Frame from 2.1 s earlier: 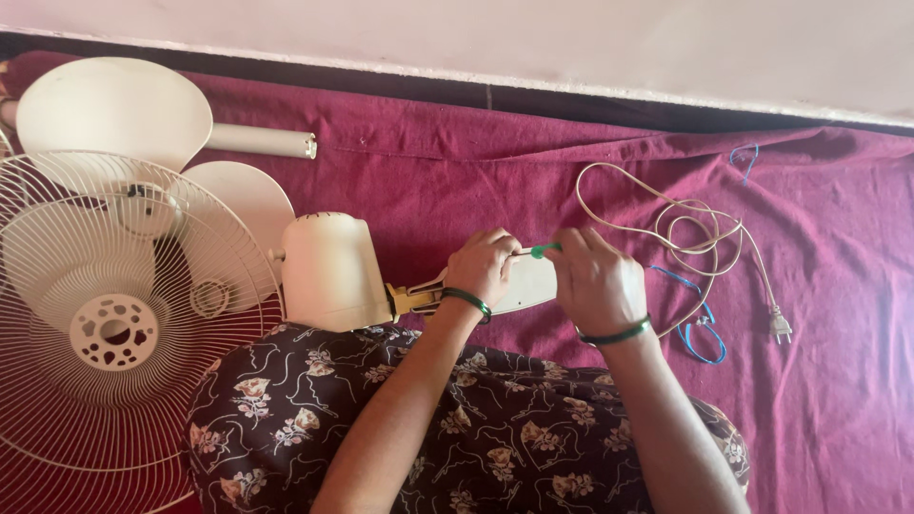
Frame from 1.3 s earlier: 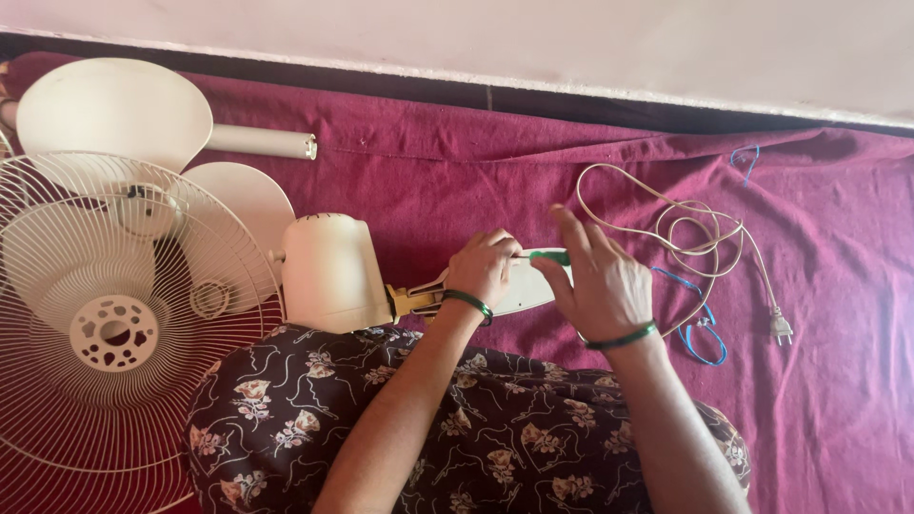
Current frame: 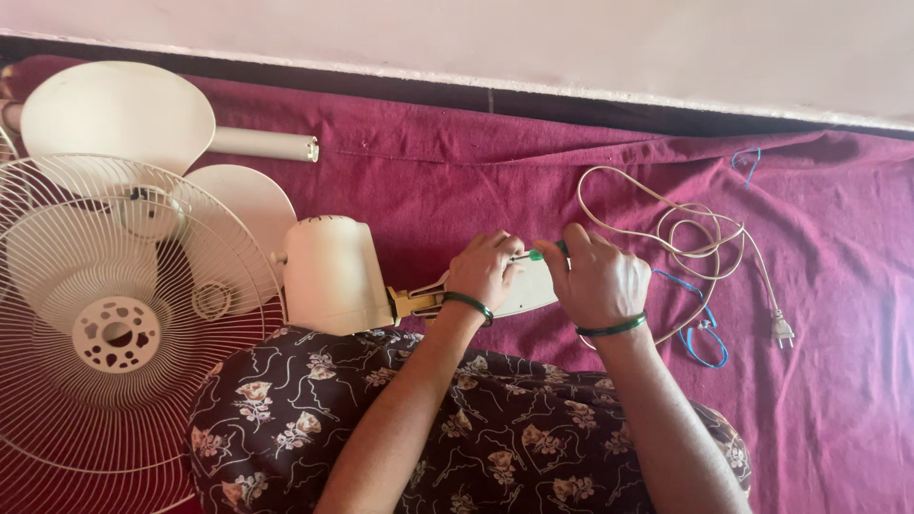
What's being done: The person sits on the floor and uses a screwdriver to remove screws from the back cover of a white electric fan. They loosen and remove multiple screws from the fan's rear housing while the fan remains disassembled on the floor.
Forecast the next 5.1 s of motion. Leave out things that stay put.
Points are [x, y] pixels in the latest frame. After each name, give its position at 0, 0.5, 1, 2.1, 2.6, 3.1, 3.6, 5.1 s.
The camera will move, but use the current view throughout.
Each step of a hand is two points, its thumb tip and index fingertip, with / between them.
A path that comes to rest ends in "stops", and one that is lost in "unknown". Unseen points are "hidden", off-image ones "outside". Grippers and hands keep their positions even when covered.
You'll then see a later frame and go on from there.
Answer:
green-handled screwdriver: [537, 254] [536, 256] [536, 257] [539, 255] [540, 252] [537, 258] [524, 263] [723, 241]
left hand: [517, 267]/[514, 256] [517, 266]/[514, 257] [518, 270]/[513, 259] [518, 264]/[514, 257] [521, 274]/[515, 255] [521, 274]/[513, 249] [529, 289]/[496, 261] [586, 266]/[593, 267]
right hand: [542, 243]/[572, 250] [543, 245]/[572, 255] [542, 246]/[570, 255] [542, 246]/[570, 247] [538, 248]/[573, 253] [542, 244]/[573, 260] [547, 287]/[543, 271] [735, 234]/[716, 219]

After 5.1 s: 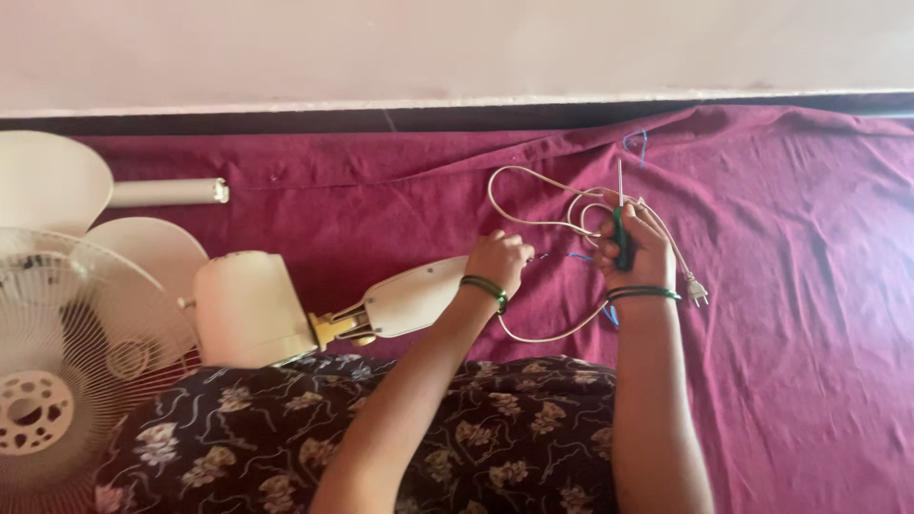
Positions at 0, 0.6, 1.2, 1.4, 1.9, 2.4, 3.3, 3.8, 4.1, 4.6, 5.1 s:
green-handled screwdriver: [621, 218] [637, 211] [578, 228] [567, 237] [564, 240] [563, 239] [476, 312] [465, 311] [467, 314] [464, 313] [472, 312]
left hand: [516, 262]/[523, 263] [551, 246]/[553, 244] [444, 291]/[444, 289] [451, 297]/[449, 294] [446, 300]/[446, 297] [447, 302]/[448, 299] stops
right hand: [629, 210]/[612, 199] [652, 204]/[630, 191] [588, 219]/[571, 207] [576, 229]/[558, 218] [570, 232]/[554, 220] [571, 231]/[554, 220] [476, 315]/[478, 310] stops

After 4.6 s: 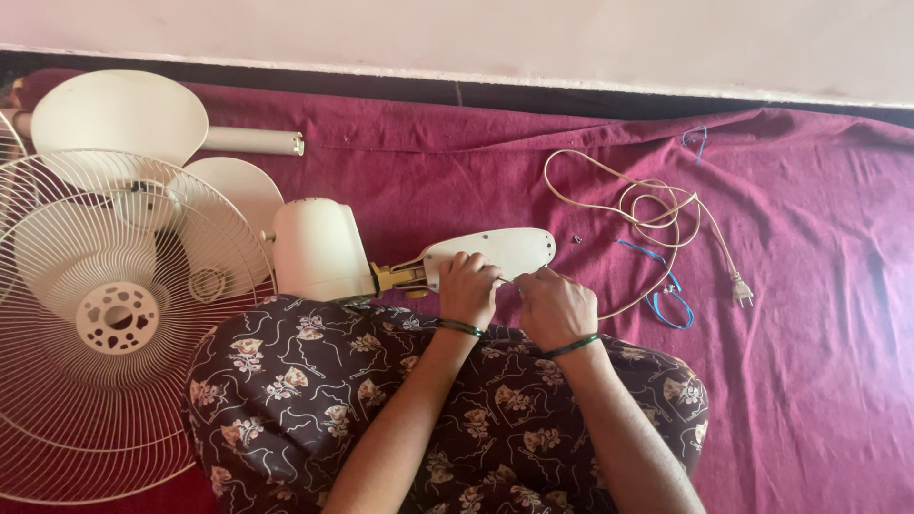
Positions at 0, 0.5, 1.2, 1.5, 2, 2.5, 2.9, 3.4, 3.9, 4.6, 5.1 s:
left hand: [496, 279]/[499, 273] [499, 281]/[497, 276] [498, 273]/[501, 259] stops
right hand: [526, 290]/[520, 288] [523, 286]/[522, 283] [525, 289]/[524, 287] [522, 285]/[525, 287] [526, 295]/[529, 275] [517, 291]/[528, 291] [524, 286]/[537, 279] [517, 305]/[529, 286] [514, 303]/[539, 300] [514, 316]/[529, 294] [513, 301]/[532, 305]

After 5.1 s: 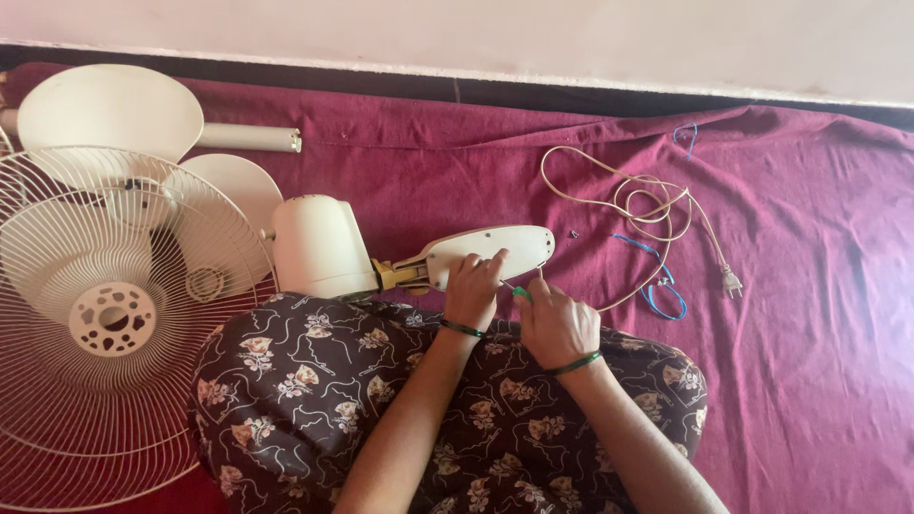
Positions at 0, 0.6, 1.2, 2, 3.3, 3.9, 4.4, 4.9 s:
right hand: [517, 295]/[535, 298] [516, 296]/[537, 301] [514, 294]/[536, 297] [516, 306]/[535, 286] [520, 307]/[534, 294] [528, 312]/[525, 287] [518, 299]/[517, 301] [524, 309]/[519, 287]

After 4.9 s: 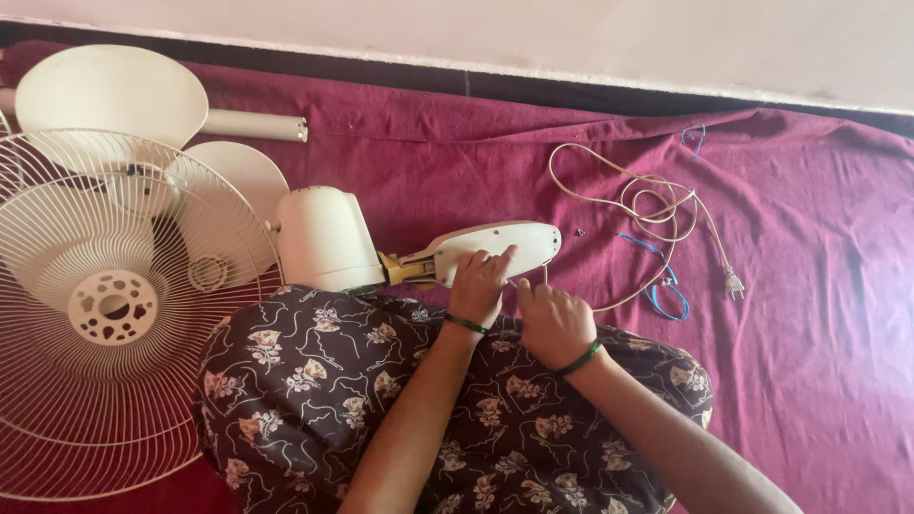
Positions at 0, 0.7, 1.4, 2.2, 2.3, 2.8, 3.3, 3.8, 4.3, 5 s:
green-handled screwdriver: [520, 290] [527, 293] [534, 295] [522, 288] [526, 289] [528, 294] [534, 301] [630, 246] [685, 224] [680, 219]
left hand: [497, 271]/[510, 242] [495, 273]/[512, 249] [498, 271]/[514, 250] [497, 276]/[509, 247] [497, 278]/[510, 248] [501, 270]/[510, 248] [499, 274]/[512, 246] [514, 270]/[516, 230] [582, 235]/[579, 238] [577, 231]/[577, 230]
right hand: [529, 307]/[524, 284] [535, 306]/[530, 278] [537, 305]/[537, 285] [526, 301]/[525, 298] [524, 288]/[523, 289] [524, 298]/[528, 286] [531, 288]/[522, 286] [628, 250]/[623, 239] [682, 225]/[675, 211] [678, 219]/[671, 205]

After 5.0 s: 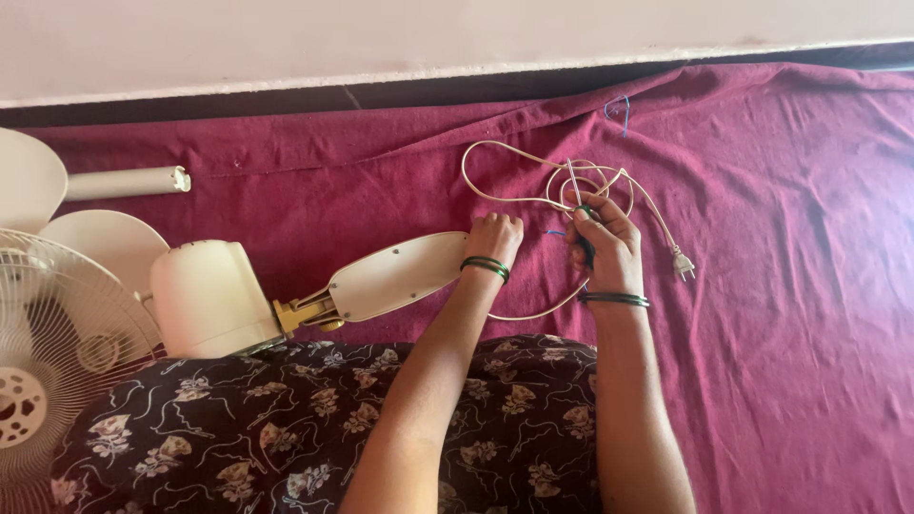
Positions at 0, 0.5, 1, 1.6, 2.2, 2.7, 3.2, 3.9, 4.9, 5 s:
green-handled screwdriver: [583, 213] [582, 213] [578, 215] [547, 238] [504, 255] [501, 251] [498, 249] [500, 243] stops
left hand: [508, 230]/[509, 229] [478, 228]/[478, 229] [469, 237]/[471, 239] stops
right hand: [579, 213]/[572, 198] [578, 215]/[571, 198] [574, 218]/[565, 201] [542, 243]/[537, 224] [507, 257]/[502, 246] [507, 254]/[497, 245] [502, 246]/[498, 245] [513, 241]/[505, 233] [501, 238]/[520, 219] [508, 238]/[518, 219]

